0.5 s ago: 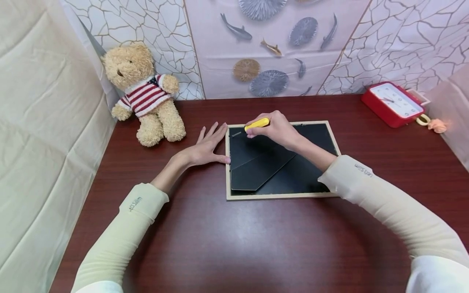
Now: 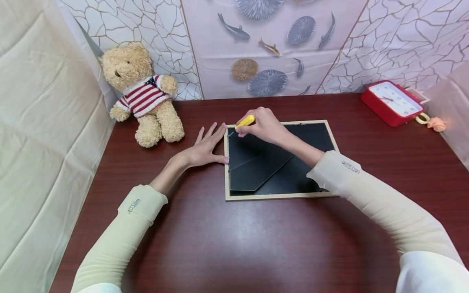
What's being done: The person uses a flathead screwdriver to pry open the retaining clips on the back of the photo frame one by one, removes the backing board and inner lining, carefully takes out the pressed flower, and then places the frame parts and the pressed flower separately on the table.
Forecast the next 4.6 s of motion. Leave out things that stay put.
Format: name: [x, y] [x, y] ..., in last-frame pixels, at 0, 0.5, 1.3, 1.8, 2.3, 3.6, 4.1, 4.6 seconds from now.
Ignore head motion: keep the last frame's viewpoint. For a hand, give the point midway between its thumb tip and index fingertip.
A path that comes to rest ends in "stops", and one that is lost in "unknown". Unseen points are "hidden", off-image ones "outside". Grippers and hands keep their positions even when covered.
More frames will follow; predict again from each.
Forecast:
yellow-handled screwdriver: [241, 125] [230, 124] [249, 159] [250, 160] [242, 158] [364, 145] [391, 151] [419, 157]
left hand: [233, 142] [233, 142] [233, 159] stops
right hand: [241, 129] [234, 128] [250, 162] [250, 164] [242, 162] [364, 148] unknown

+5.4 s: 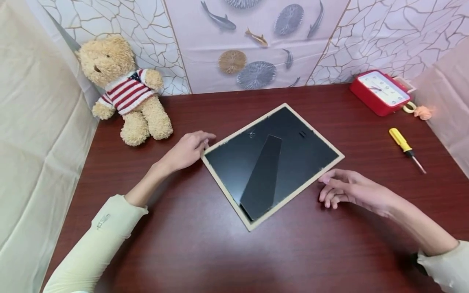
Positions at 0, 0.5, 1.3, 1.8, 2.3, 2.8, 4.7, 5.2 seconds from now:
black backing board with stand: [270, 161] [264, 164] [262, 162] [260, 161] [259, 161] [260, 159] [360, 157] [371, 165]
left hand: [217, 139] [224, 158] [222, 165] [223, 156] [222, 154] [222, 152] [318, 150] [332, 166]
right hand: [324, 183] [313, 158] [295, 140] [267, 153] [267, 151] [267, 148] unknown

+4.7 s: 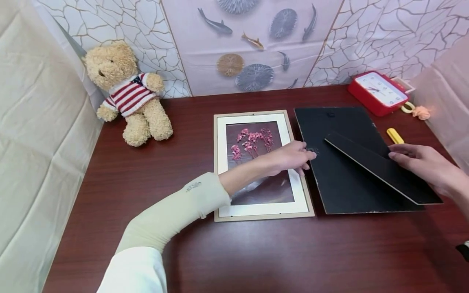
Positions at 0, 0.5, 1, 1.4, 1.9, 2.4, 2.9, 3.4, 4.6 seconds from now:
black backing board with stand: [354, 156] [365, 164] stops
dark pink pressed flower sprig: [267, 139] [267, 139] [267, 139] [267, 139] [267, 139] [261, 140] [270, 134] [273, 137] [285, 131]
left hand: [313, 150] [328, 165] [328, 167] [267, 133] [229, 145] stops

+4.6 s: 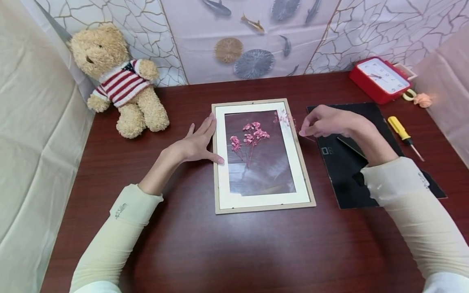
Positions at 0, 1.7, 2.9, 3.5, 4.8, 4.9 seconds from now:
dark pink pressed flower sprig: [287, 121] [333, 81] stops
large pink pressed flower sprig: [254, 138] [254, 138] [253, 137] [256, 140] [305, 94] [310, 90]
right hand: [305, 134] [318, 104] [255, 160] [272, 162] [314, 112] [319, 108]

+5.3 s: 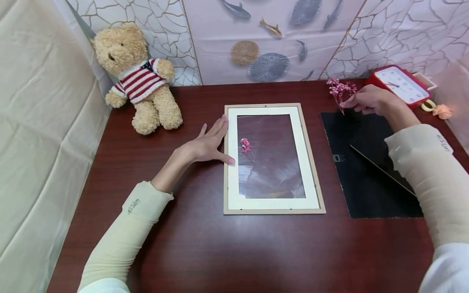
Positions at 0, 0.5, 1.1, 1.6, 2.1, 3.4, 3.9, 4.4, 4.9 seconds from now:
wooden photo frame: [269, 155] [269, 155] [269, 155] [269, 155] [269, 155] [269, 155] [269, 155] [259, 156] [259, 157]
small pink pressed flower sprig: [246, 147] [246, 147] [246, 147] [246, 147] [244, 145] hidden [320, 99] stops
white mat board: [269, 155] [269, 155] [269, 155] [269, 155] [269, 155] [269, 155] [269, 155] [259, 156] [259, 154]

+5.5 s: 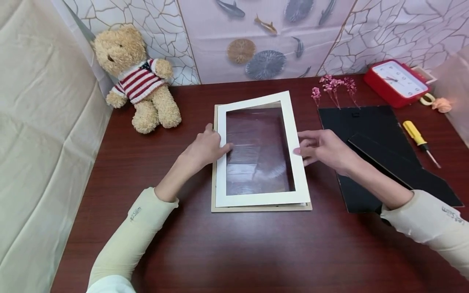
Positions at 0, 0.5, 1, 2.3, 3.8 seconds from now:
white mat board: [258, 150] [280, 143] [328, 145] [349, 152] [345, 150]
left hand: [227, 147] [248, 137] [288, 137] [309, 145] [222, 135]
right hand: [299, 143] [325, 139] [370, 139] [388, 141] [287, 138]

